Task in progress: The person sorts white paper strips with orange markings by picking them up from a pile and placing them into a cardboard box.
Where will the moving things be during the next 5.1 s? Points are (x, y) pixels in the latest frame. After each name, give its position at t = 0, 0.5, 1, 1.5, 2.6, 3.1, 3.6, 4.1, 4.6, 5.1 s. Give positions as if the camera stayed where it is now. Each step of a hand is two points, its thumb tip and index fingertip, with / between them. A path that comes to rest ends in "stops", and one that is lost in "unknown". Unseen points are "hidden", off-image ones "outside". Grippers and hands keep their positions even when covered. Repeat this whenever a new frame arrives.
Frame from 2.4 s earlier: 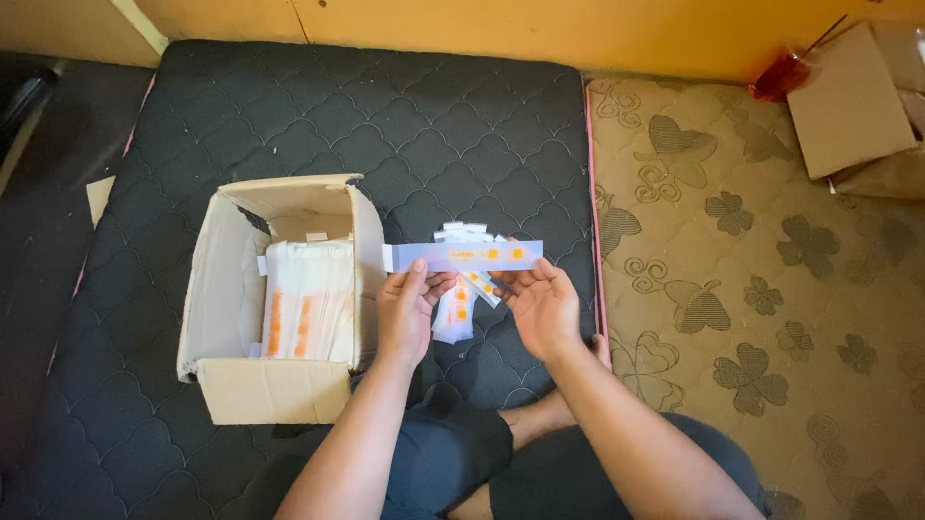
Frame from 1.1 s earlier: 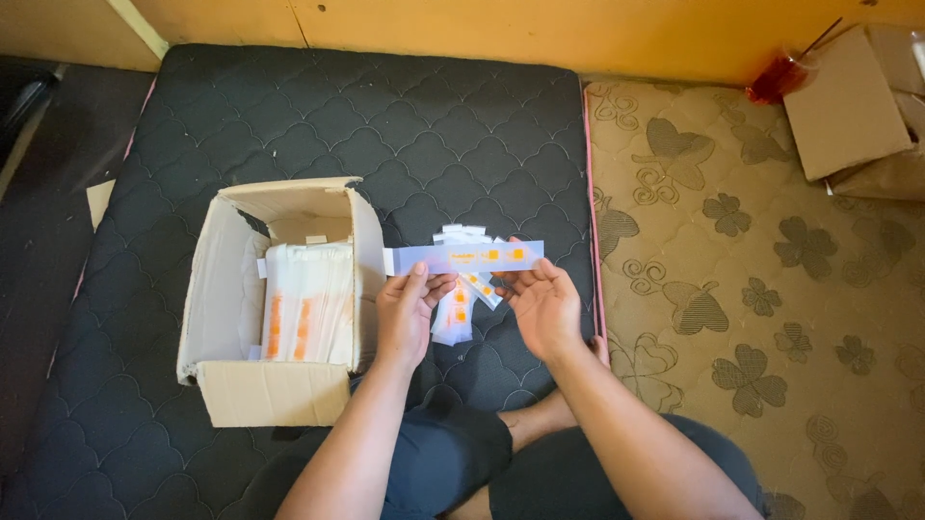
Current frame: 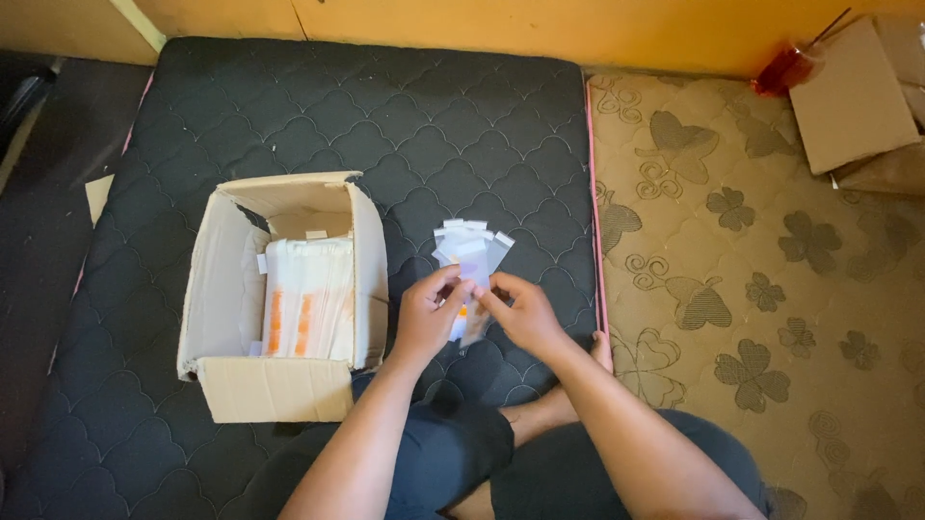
translucent white strip with orange markings: (474, 289) (485, 300) (459, 292) (438, 276) (440, 276) (441, 277) (441, 278) (442, 278) (454, 282) (500, 276)
left hand: (476, 285)/(470, 271) (468, 283)/(472, 277) (442, 265)/(445, 261) (421, 252)/(422, 247) (419, 252)/(422, 247) (419, 252)/(422, 247) (419, 252)/(422, 246) (420, 254)/(424, 246) (432, 260)/(438, 247) (479, 284)/(475, 274)
right hand: (477, 293)/(478, 302) (483, 281)/(488, 298) (465, 314)/(470, 319) (451, 355)/(457, 348) (460, 356)/(464, 347) (461, 357)/(463, 348) (462, 357)/(465, 347) (459, 357)/(463, 349) (448, 352)/(446, 339) (486, 277)/(490, 273)

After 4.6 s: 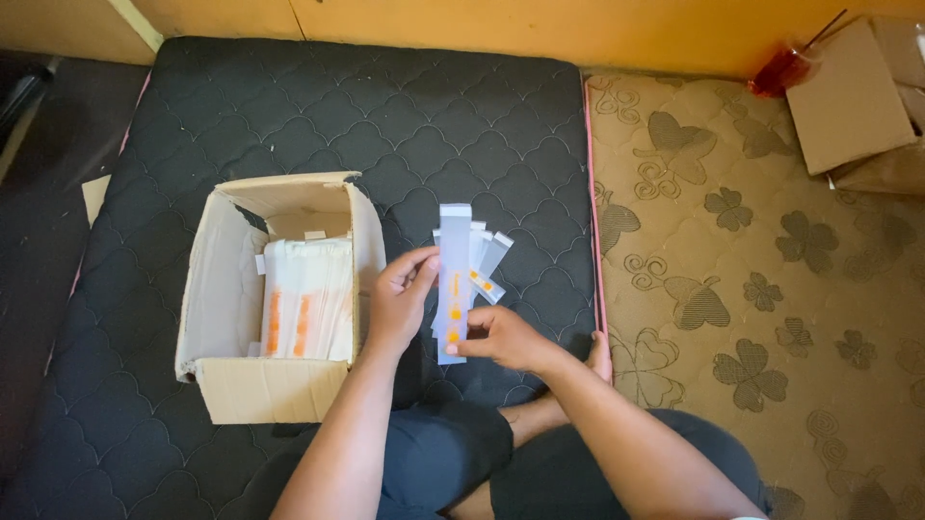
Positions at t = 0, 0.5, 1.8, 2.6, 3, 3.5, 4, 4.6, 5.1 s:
translucent white strip with orange markings: (454, 283) (500, 277) (507, 253) (502, 252) stops
left hand: (432, 261)/(437, 248) (479, 285)/(474, 276) (424, 261)/(426, 258) (420, 261)/(421, 257) (420, 261)/(421, 258) (419, 260)/(421, 258) (417, 258)/(419, 257) (418, 259)/(420, 254) (417, 259)/(420, 245)
right hand: (448, 354)/(445, 341) (485, 278)/(490, 274) (562, 245)/(540, 248) (560, 246)/(536, 249) (559, 247)/(536, 254) (559, 246)/(534, 254) (558, 247)/(532, 251) (544, 251)/(529, 260) (532, 253)/(524, 259)

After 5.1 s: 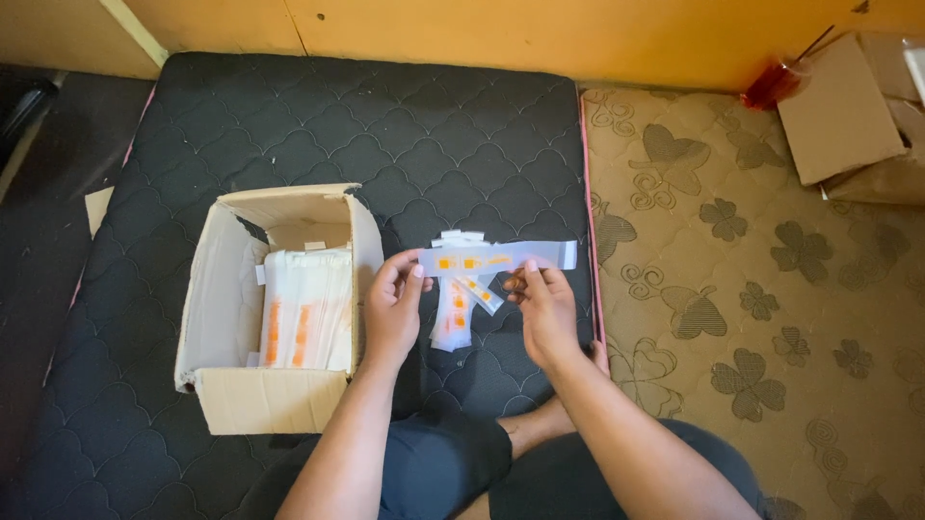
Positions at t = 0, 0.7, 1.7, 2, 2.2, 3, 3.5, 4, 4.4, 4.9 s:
right hand: (530, 263)/(522, 268) (536, 262)/(528, 270) (521, 266)/(519, 270) (537, 260)/(528, 267) (545, 260)/(530, 268) stops

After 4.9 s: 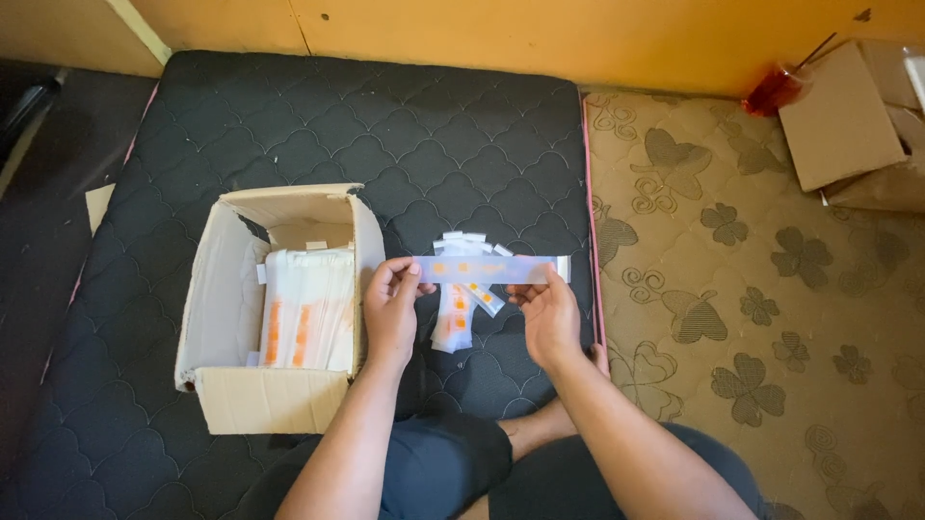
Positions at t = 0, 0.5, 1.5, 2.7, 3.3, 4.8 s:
translucent white strip with orange markings: (491, 270) (490, 270) (488, 271) (471, 296) (483, 297) (452, 315)
left hand: (413, 265)/(415, 260) (411, 265)/(414, 260) (410, 264)/(413, 259) (459, 282)/(457, 269) (466, 284)/(469, 286) (425, 262)/(427, 260)
right hand: (553, 266)/(521, 268) (552, 265)/(521, 273) (548, 266)/(517, 276) (469, 311)/(467, 306) (474, 294)/(473, 300) (453, 371)/(453, 365)

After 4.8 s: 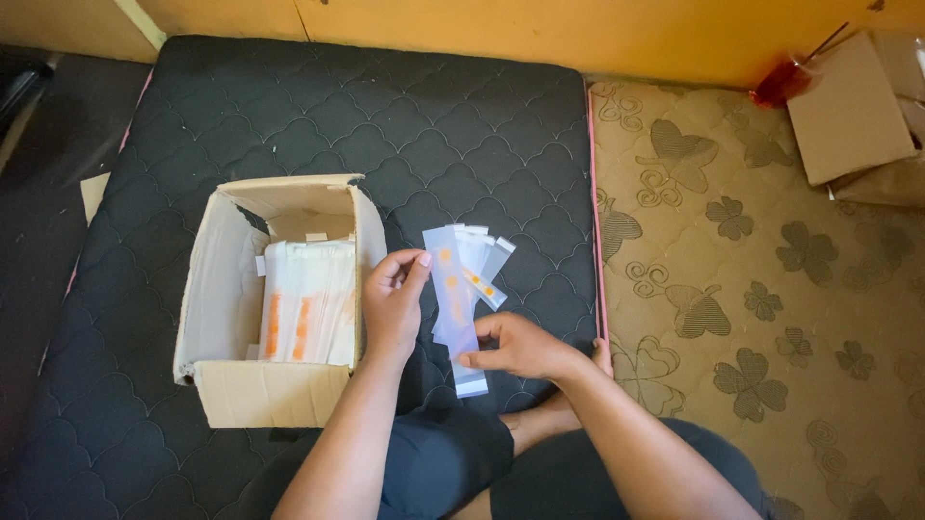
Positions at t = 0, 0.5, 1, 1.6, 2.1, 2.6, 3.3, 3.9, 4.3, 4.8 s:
translucent white strip with orange markings: (455, 309) (455, 307) (456, 308) (531, 276) (525, 267) (499, 258) (492, 257) (495, 261) (514, 268) (501, 260)
left hand: (428, 255)/(430, 253) (423, 255)/(423, 252) (427, 254)/(427, 248) (492, 295)/(491, 311) (456, 279)/(463, 299) (428, 264)/(433, 288) (422, 262)/(428, 283) (430, 262)/(438, 268) (459, 266)/(463, 269) (448, 264)/(451, 266)
right hand: (456, 366)/(455, 360) (457, 361)/(457, 359) (454, 359)/(453, 360) (500, 280)/(498, 262) (527, 269)/(517, 253) (566, 260)/(544, 236) (573, 262)/(544, 234) (566, 270)/(542, 245) (578, 279)/(559, 264) (564, 267)/(544, 260)

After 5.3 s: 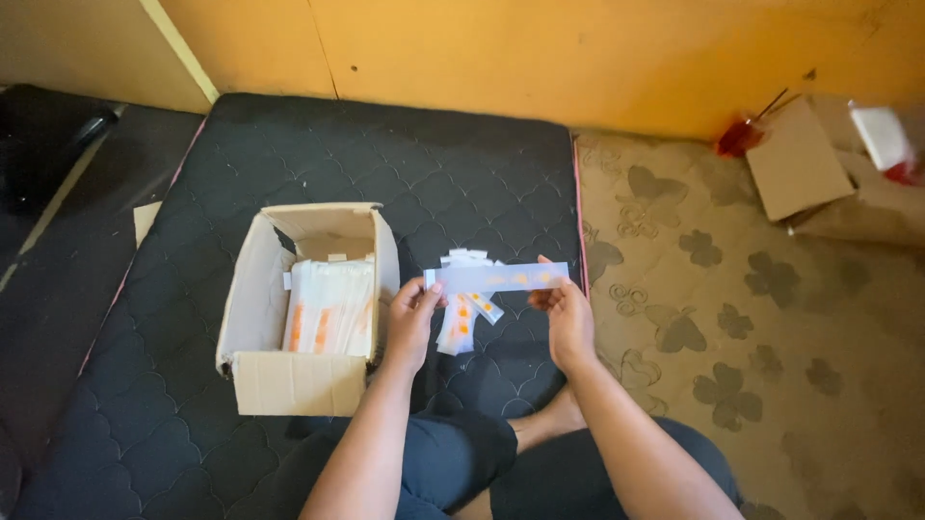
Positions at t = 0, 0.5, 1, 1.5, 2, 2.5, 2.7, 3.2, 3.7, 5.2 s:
translucent white strip with orange markings: (496, 279) (490, 268) (497, 268) (499, 268) (502, 280) (493, 282) (478, 275) stops
left hand: (438, 285)/(441, 286) (429, 274)/(427, 256) (430, 280)/(432, 268) (438, 285)/(439, 274) (453, 287)/(451, 289) (435, 282)/(435, 282) (418, 276)/(418, 277) (412, 273)/(412, 275) stops
right hand: (562, 284)/(542, 261) (560, 272)/(540, 245) (571, 266)/(545, 240) (580, 261)/(553, 235) (498, 296)/(498, 275) (516, 279)/(505, 275) (541, 273)/(521, 259) (547, 273)/(521, 255) (548, 271)/(523, 253) (547, 269)/(528, 247)

